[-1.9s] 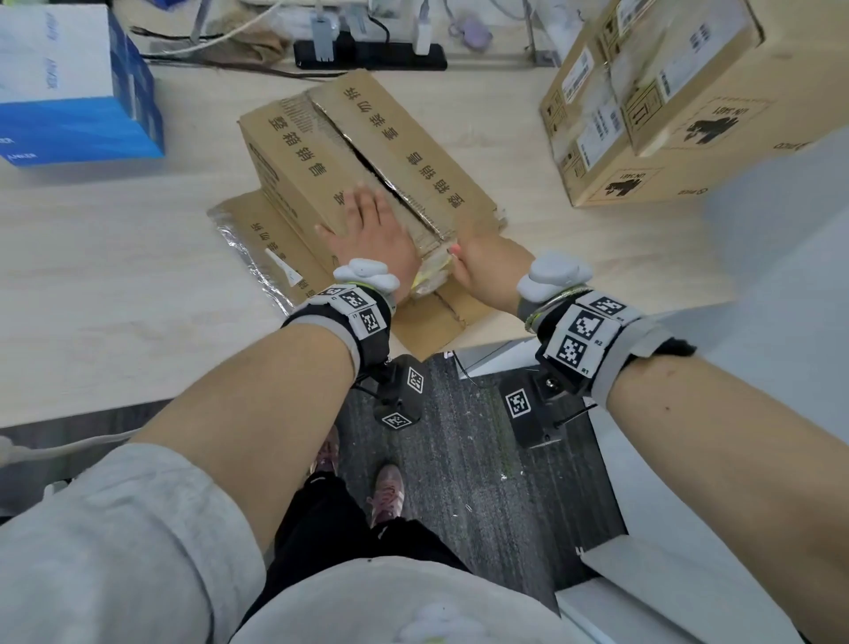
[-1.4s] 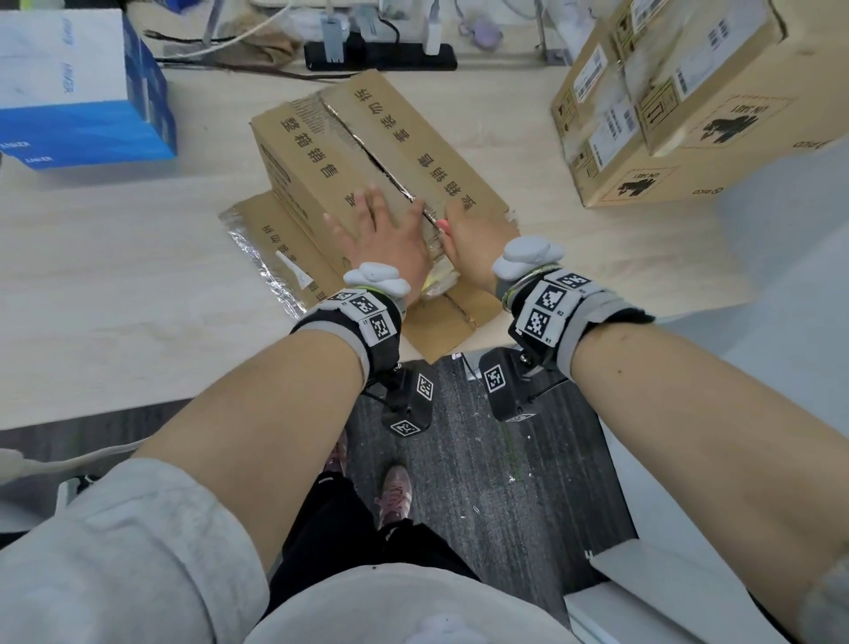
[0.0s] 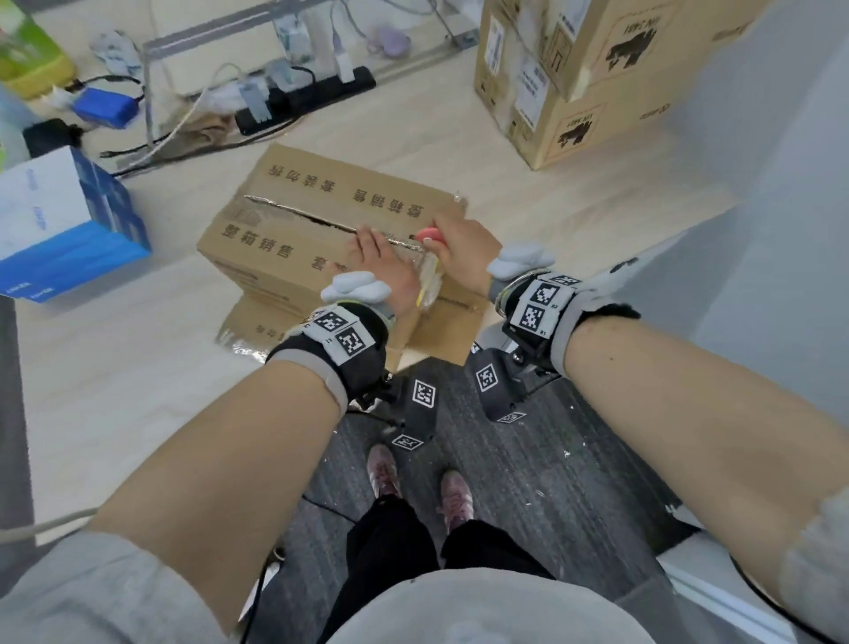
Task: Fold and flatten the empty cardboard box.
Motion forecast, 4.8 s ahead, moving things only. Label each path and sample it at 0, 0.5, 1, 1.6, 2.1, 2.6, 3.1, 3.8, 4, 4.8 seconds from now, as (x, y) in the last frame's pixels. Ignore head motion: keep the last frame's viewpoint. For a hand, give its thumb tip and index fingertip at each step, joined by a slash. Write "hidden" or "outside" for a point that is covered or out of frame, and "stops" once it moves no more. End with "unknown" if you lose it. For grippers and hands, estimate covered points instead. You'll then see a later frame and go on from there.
brown cardboard box with Chinese printing: (334, 239) (342, 244) (351, 255) stops
small pink box cutter: (428, 236) (439, 230) (454, 254) (449, 257) (446, 263) (450, 267) (451, 270) (470, 247) (469, 244) (461, 242)
left hand: (403, 258)/(373, 231) (424, 251)/(403, 237) (432, 252)/(413, 253) (429, 252)/(418, 251) (430, 252)/(423, 249) (430, 250)/(423, 248) (430, 248)/(422, 247) (424, 254)/(437, 202) (424, 258)/(435, 208) (416, 251)/(435, 203)
right hand: (424, 238)/(427, 237) (436, 229)/(436, 221) (456, 251)/(454, 242) (455, 252)/(449, 247) (451, 259)/(447, 256) (460, 269)/(452, 281) (459, 266)/(453, 278) (479, 244)/(473, 236) (475, 239)/(472, 233) (467, 231)/(463, 231)

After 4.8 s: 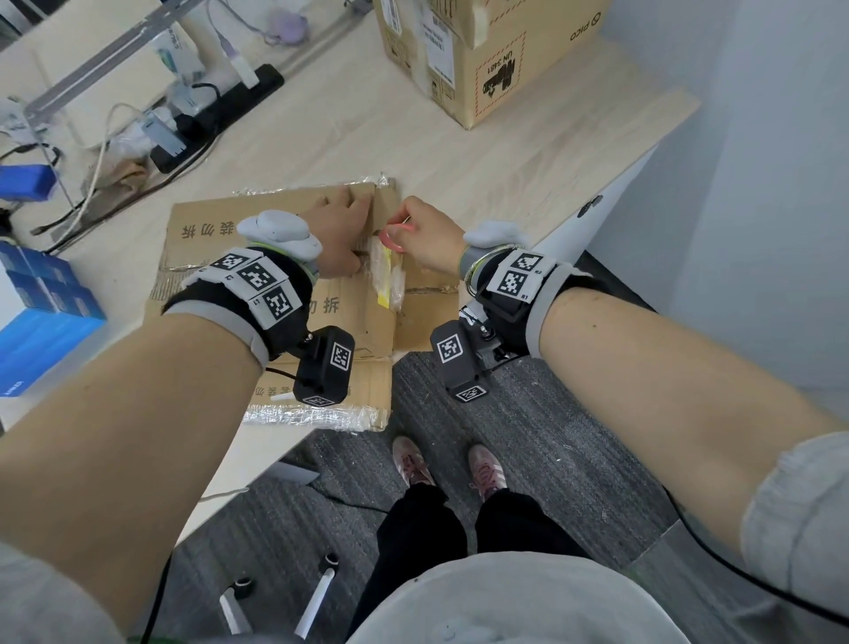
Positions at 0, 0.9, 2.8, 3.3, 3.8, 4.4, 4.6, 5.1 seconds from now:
brown cardboard box with Chinese printing: (285, 279) (286, 280) (282, 246) (264, 249) (259, 258) (287, 242) (282, 240) (281, 239)
small pink box cutter: (394, 236) (389, 242) (308, 235) (323, 224) (337, 213) (382, 244) (393, 234) (392, 240)
left hand: (352, 258)/(360, 201) (355, 256)/(359, 199) (243, 284)/(246, 269) (261, 300)/(242, 271) (316, 292)/(305, 255) (351, 263)/(352, 235) (356, 252)/(344, 241) (349, 240)/(348, 237)
right hand: (395, 224)/(395, 223) (381, 244)/(395, 253) (272, 322)/(310, 249) unknown

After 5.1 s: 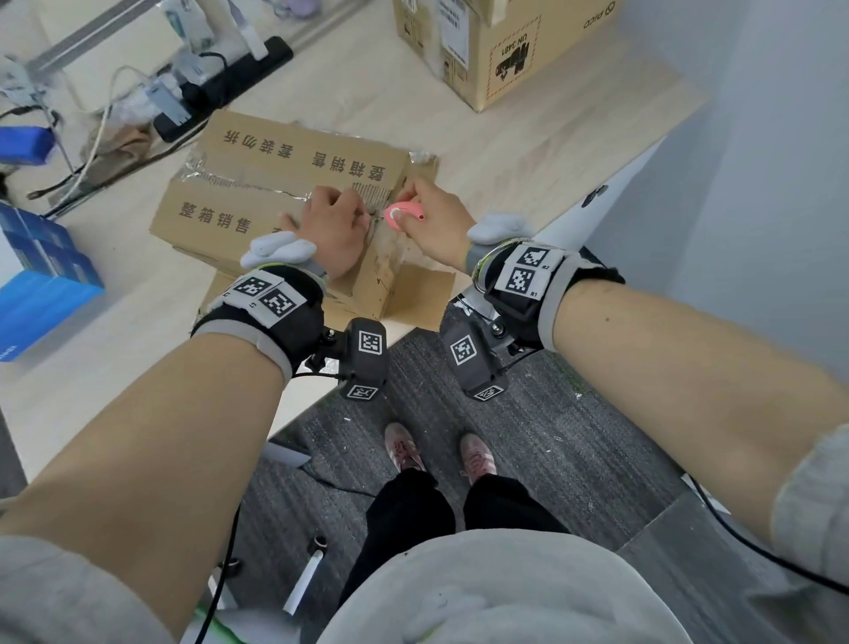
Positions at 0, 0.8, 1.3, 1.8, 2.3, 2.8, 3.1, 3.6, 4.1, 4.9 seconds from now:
brown cardboard box with Chinese printing: (289, 208) (290, 207) (290, 205) (292, 206) (295, 201) (299, 192) (299, 191) (299, 192) (299, 192) (293, 197)
small pink box cutter: (402, 214) (392, 215) (393, 215) (390, 237) (418, 198) (418, 191) (413, 183) (411, 176) (401, 198) (424, 190)
left hand: (358, 213)/(356, 211) (358, 209)/(358, 209) (358, 205)/(357, 205) (362, 203)/(358, 201) (357, 205)/(364, 171) (364, 202)/(399, 143) (365, 193)/(400, 142) (368, 193)/(399, 142) (372, 196)/(398, 143) (367, 187)/(382, 146)
right hand: (401, 210)/(402, 202) (399, 205)/(394, 201) (400, 205)/(396, 204) (391, 222)/(383, 229) (423, 188)/(424, 187) (423, 181)/(423, 181) (421, 174)/(419, 172) (417, 164)/(416, 169) (400, 183)/(398, 194) (416, 176)/(434, 177)

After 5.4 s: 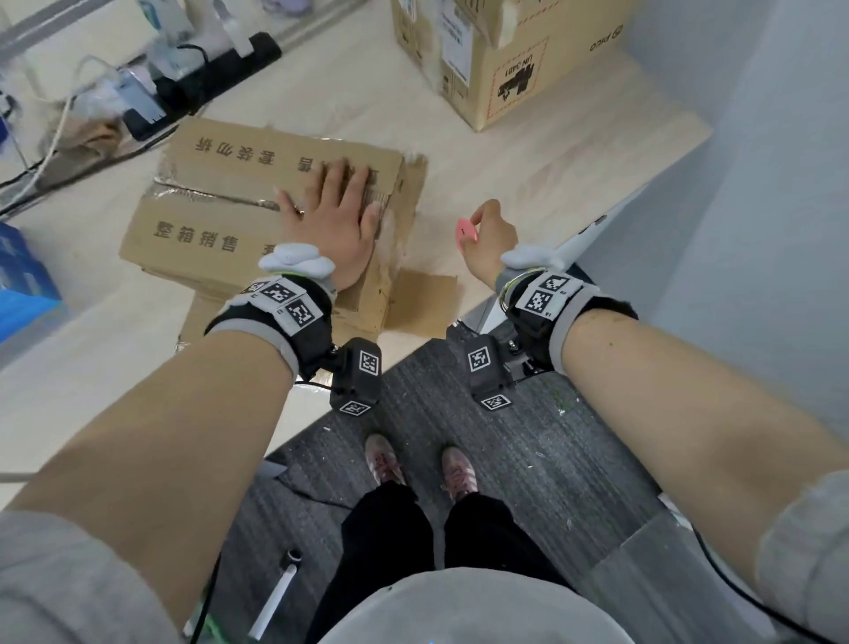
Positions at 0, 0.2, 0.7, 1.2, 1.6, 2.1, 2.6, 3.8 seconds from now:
brown cardboard box with Chinese printing: (272, 223) (270, 224) (260, 228) (247, 242) (249, 295) (242, 311) (245, 322) (253, 330)
left hand: (373, 206)/(362, 169) (371, 202)/(359, 165) (298, 203)/(298, 179) (253, 251)/(221, 208) (266, 321)/(203, 281) (219, 310)/(178, 287) (213, 392)/(196, 367) (138, 322)/(120, 267)
right hand: (471, 226)/(477, 226) (465, 231)/(475, 230) (360, 178)/(378, 141) (280, 302)/(274, 220) (317, 334)/(275, 250) (275, 263)/(265, 239) (282, 362)/(291, 305) (270, 275)/(253, 237)

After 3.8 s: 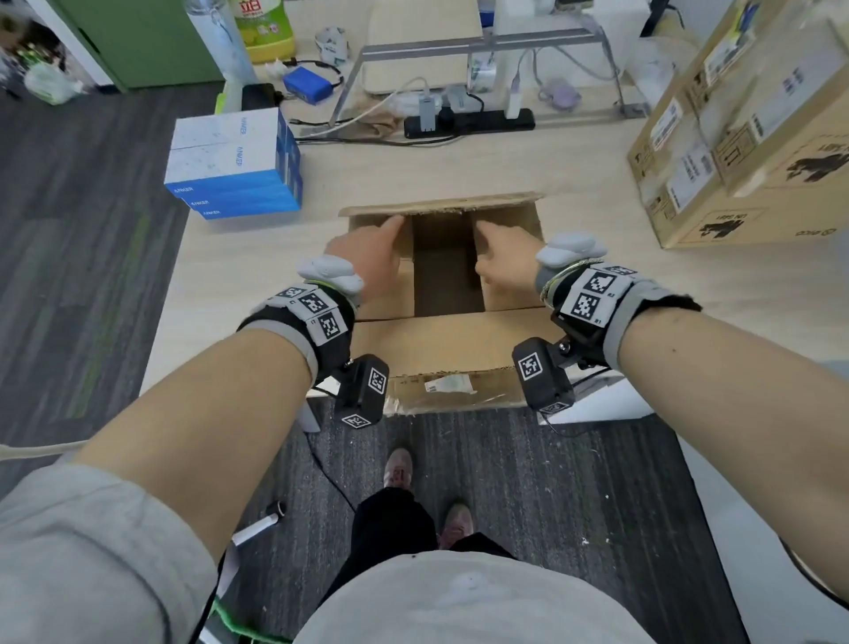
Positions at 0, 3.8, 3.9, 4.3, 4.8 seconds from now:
brown cardboard box with Chinese printing: (444, 292) (408, 261) (380, 242) (276, 223) (332, 309)
right hand: (483, 262)/(480, 232) (495, 178)/(543, 190) (506, 181)/(527, 188) (457, 199)/(464, 194) (469, 253)/(466, 171)

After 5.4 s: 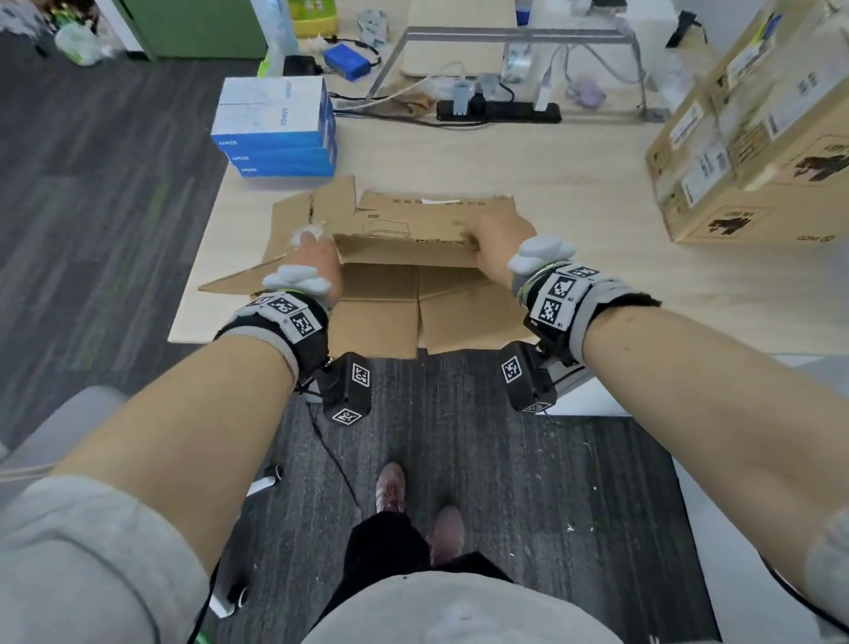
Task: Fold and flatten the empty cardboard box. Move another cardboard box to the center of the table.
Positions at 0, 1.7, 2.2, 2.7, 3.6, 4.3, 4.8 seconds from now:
brown cardboard box with Chinese printing: (385, 266) (326, 241) (323, 243) (346, 240) (444, 182) stops
small pink box cutter: (622, 306) (622, 306) (622, 306) (622, 306) (636, 288) outside outside
large taped PICO cardboard box: (789, 93) (789, 93) (789, 93) (789, 93) (789, 93) (789, 93) outside
left hand: (323, 265)/(320, 257) (328, 295)/(285, 253) (296, 294)/(279, 269) (436, 266)/(426, 244) (534, 276)/(520, 281) outside/(789, 81) outside/(837, 22)
right hand: (489, 244)/(475, 246) (384, 301)/(399, 254) (372, 301)/(396, 260) (522, 279)/(535, 257) (626, 289)/(638, 295) outside outside

